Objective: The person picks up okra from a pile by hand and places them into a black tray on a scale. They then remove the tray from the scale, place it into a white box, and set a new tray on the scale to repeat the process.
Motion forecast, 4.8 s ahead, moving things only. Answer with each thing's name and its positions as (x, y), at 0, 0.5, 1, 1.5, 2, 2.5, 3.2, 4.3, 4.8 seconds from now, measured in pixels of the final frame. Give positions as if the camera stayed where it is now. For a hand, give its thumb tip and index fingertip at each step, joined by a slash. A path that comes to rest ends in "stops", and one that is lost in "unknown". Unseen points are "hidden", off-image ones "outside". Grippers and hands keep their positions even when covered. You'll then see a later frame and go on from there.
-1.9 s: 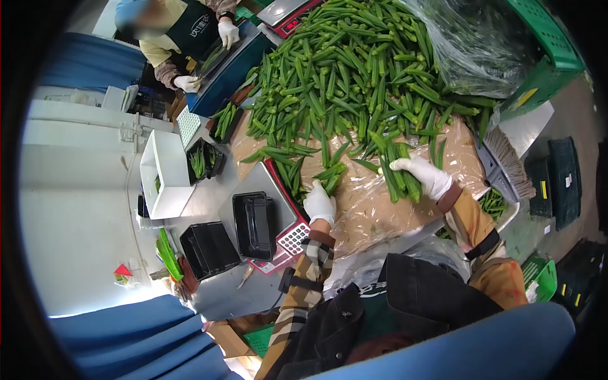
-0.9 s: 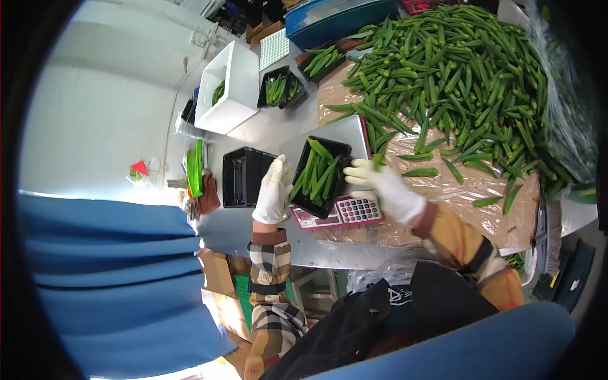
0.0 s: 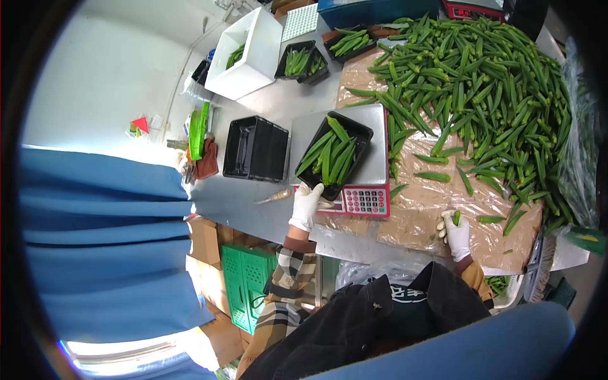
black plastic tray: (334, 155) (374, 139) (350, 77) (348, 45) (348, 45) hidden hidden hidden hidden
black plastic tray: hidden hidden hidden (252, 142) (262, 150) (299, 140) (346, 155) stops
bunch of okra: (331, 153) (372, 134) (349, 76) (345, 40) (345, 40) hidden hidden hidden hidden
okra pod: (456, 218) (409, 169) hidden hidden hidden hidden hidden hidden hidden
left hand: (322, 184)/(322, 177) (350, 165)/(350, 154) (333, 103)/(336, 99) (315, 67)/(307, 62) (252, 157)/(253, 160) (282, 162)/(282, 158) (461, 148)/(459, 121) (418, 218)/(435, 202) (447, 213)/(466, 194)
right hand: (447, 215)/(443, 215) (406, 180)/(409, 157) (430, 212)/(430, 199) (429, 217)/(428, 207) (431, 212)/(430, 208) (465, 169)/(466, 168) (527, 206)/(536, 201) (512, 229)/(528, 213) (462, 230)/(472, 207)

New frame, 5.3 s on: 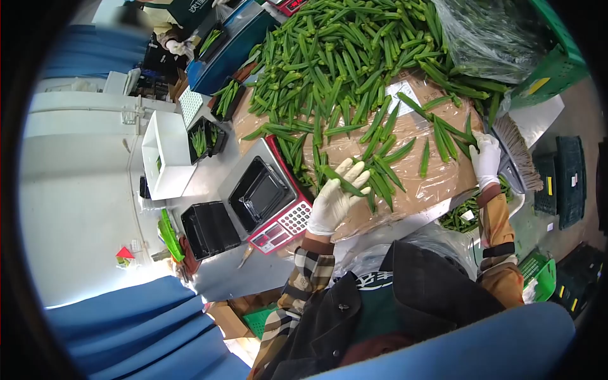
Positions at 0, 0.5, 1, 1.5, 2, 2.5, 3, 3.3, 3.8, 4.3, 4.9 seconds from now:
bunch of okra: (452, 138) (445, 139) (437, 142) (430, 141) (442, 155) (412, 140) (433, 127) (429, 147) (425, 167) (339, 182) (246, 198)
bunch of okra: hidden hidden hidden hidden (366, 189) (397, 179) (364, 168) (363, 166) (363, 167) (316, 176) hidden
left hand: (335, 177)/(351, 160) (326, 175)/(340, 181) (402, 195)/(405, 182) (357, 201)/(351, 188) (371, 199)/(362, 186) (405, 191)/(388, 178) (360, 180)/(350, 148) (362, 175)/(357, 153) (375, 178)/(369, 167) (333, 186)/(323, 170) (208, 207)/(215, 195)
right hand: (472, 148)/(476, 132) (457, 150)/(460, 139) (451, 148)/(450, 138) (432, 147)/(440, 129) (440, 166)/(449, 146) (403, 157)/(424, 124) (425, 139)/(431, 116) (429, 160)/(420, 135) (424, 170)/(405, 166) (335, 177)/(334, 173) (284, 186)/(278, 183)

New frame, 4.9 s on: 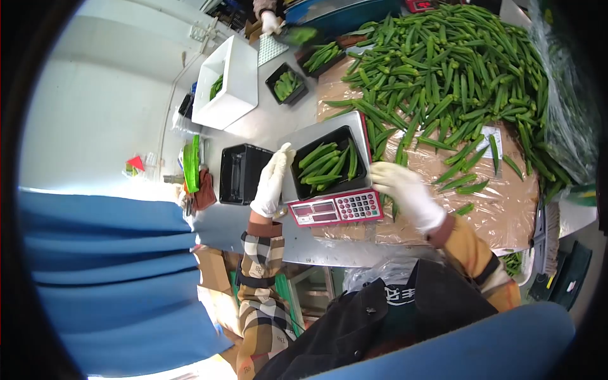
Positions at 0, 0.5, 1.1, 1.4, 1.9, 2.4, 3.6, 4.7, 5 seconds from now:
black plastic tray: (328, 163) (328, 163) (328, 163) (328, 163) (328, 163) (329, 119) (313, 60) stops
black plastic tray: hidden hidden hidden hidden (248, 173) (248, 173) (252, 176) (304, 171) (304, 171)
bunch of okra: (325, 163) (325, 163) (325, 163) (325, 163) (325, 163) (327, 117) (308, 58) stops
bunch of okra: hidden hidden hidden hidden hidden hidden hidden (445, 181) (462, 176)
okra pod: hidden hidden (310, 173) (297, 157) (236, 188) hidden hidden hidden hidden
left hand: (282, 155)/(290, 145) (262, 204)/(269, 198) (312, 179)/(309, 172) (298, 170)/(293, 163) (253, 189)/(250, 184) (303, 139)/(304, 140) (242, 185)/(242, 186) (406, 167)/(398, 151) (405, 172)/(397, 160)
right hand: (386, 173)/(375, 165) (451, 232)/(451, 236) (454, 230)/(453, 234) (453, 230)/(452, 234) (451, 230)/(451, 232) (452, 231)/(452, 233) (453, 218)/(455, 210) (464, 188)/(467, 181) (473, 186)/(478, 177)

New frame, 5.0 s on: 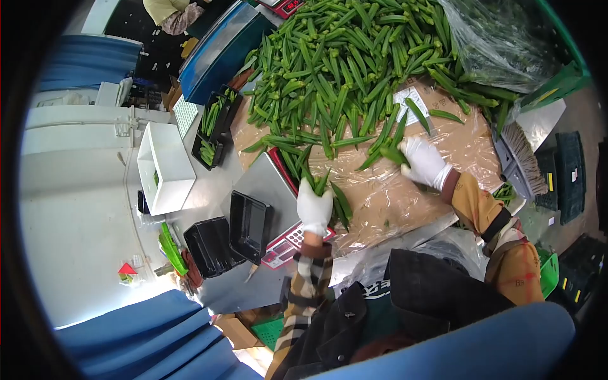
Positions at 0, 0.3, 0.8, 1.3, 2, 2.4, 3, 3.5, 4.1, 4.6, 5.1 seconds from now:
black plastic tray: (251, 226) (251, 226) (251, 226) (251, 226) (251, 226) (251, 226) (251, 226) (251, 226) (245, 223) (243, 199) (200, 155)
bunch of okra: (394, 155) (395, 142) (418, 187) (438, 114) (416, 143) (328, 194) (246, 227) (246, 227) (245, 225) (240, 202) (199, 157)
bunch of okra: (316, 182) (340, 198) (358, 177) (392, 152) (374, 155) (301, 198) hidden hidden hidden hidden hidden
okra pod: hidden hidden hidden hidden hidden hidden (306, 197) (390, 178) stops
left hand: (328, 189)/(316, 181) (353, 213)/(337, 202) (358, 182)/(350, 169) (375, 157)/(377, 141) (385, 170)/(373, 152) (315, 209)/(301, 183) (223, 251)/(211, 236) (230, 269)/(229, 265) (243, 244)/(229, 239) (233, 230)/(231, 226) (202, 170)/(205, 168)
right hand: (405, 164)/(406, 152) (399, 131)/(391, 123) (419, 175)/(416, 171) (450, 119)/(449, 106) (408, 149)/(407, 140) (318, 202)/(311, 195) (297, 215)/(297, 209) (385, 188)/(382, 183) stops

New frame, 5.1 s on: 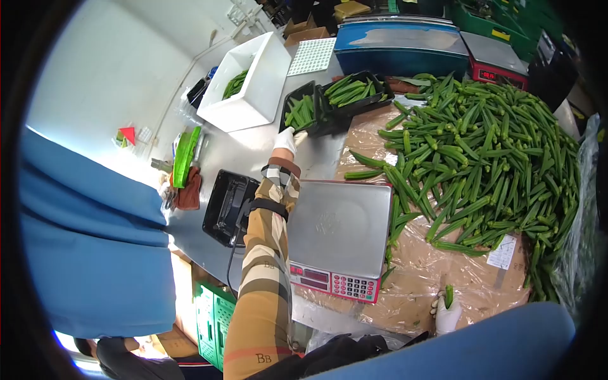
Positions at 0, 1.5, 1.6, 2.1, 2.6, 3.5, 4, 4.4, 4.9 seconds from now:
bunch of okra: hidden hidden hidden hidden (445, 223) (436, 286) (430, 293) (360, 269) (296, 222)
bunch of okra: hidden hidden hidden hidden (503, 273) (515, 284) (481, 298) (416, 286) hidden
left hand: (294, 126)/(296, 127) (447, 230)/(441, 194) (483, 211)/(471, 181) (486, 194)/(479, 162) (454, 247)/(454, 221) (449, 290)/(458, 278) (445, 297)/(450, 278) (372, 272)/(375, 249) (250, 225)/(255, 210)
right hand: (441, 296)/(441, 293) (508, 189)/(540, 170) (511, 186)/(541, 170) (516, 195)/(540, 181) (496, 275)/(504, 256) (512, 293)/(524, 273) (479, 308)/(489, 293) (416, 287)/(406, 280) (377, 255)/(371, 242)

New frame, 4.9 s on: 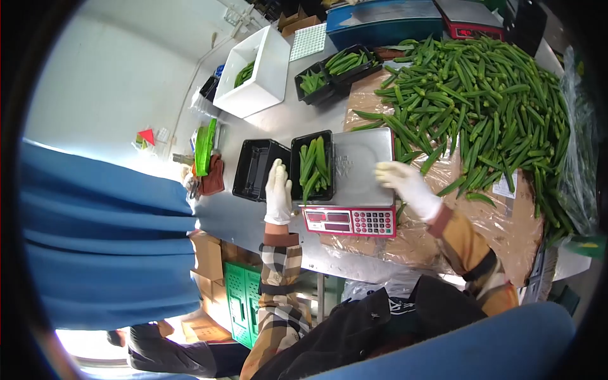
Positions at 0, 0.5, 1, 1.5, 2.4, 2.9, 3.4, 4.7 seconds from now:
black plastic tray: (313, 166) (313, 166) (326, 163) (342, 167) (350, 164) (404, 170) (422, 191) (354, 185)
bunch of okra: (314, 166) (314, 166) (324, 165) (342, 168) (352, 165) (405, 171) (423, 189) (359, 181)
okra pod: (481, 199) (481, 199) (477, 202) (461, 192) (453, 195) (477, 205) (460, 195) hidden
left hand: (276, 167)/(279, 160) (269, 208)/(267, 202) (329, 194)/(321, 191) (337, 183)/(330, 183) (341, 173)/(334, 162) (396, 188)/(390, 164) (411, 198)/(404, 175) (315, 204)/(307, 192)
right hand: (384, 174)/(378, 166) (486, 214)/(491, 197) (480, 211)/(484, 203) (456, 199)/(462, 183) (469, 215)/(465, 209) (497, 230)/(502, 218) (459, 206)/(464, 203) (430, 171)/(456, 150)

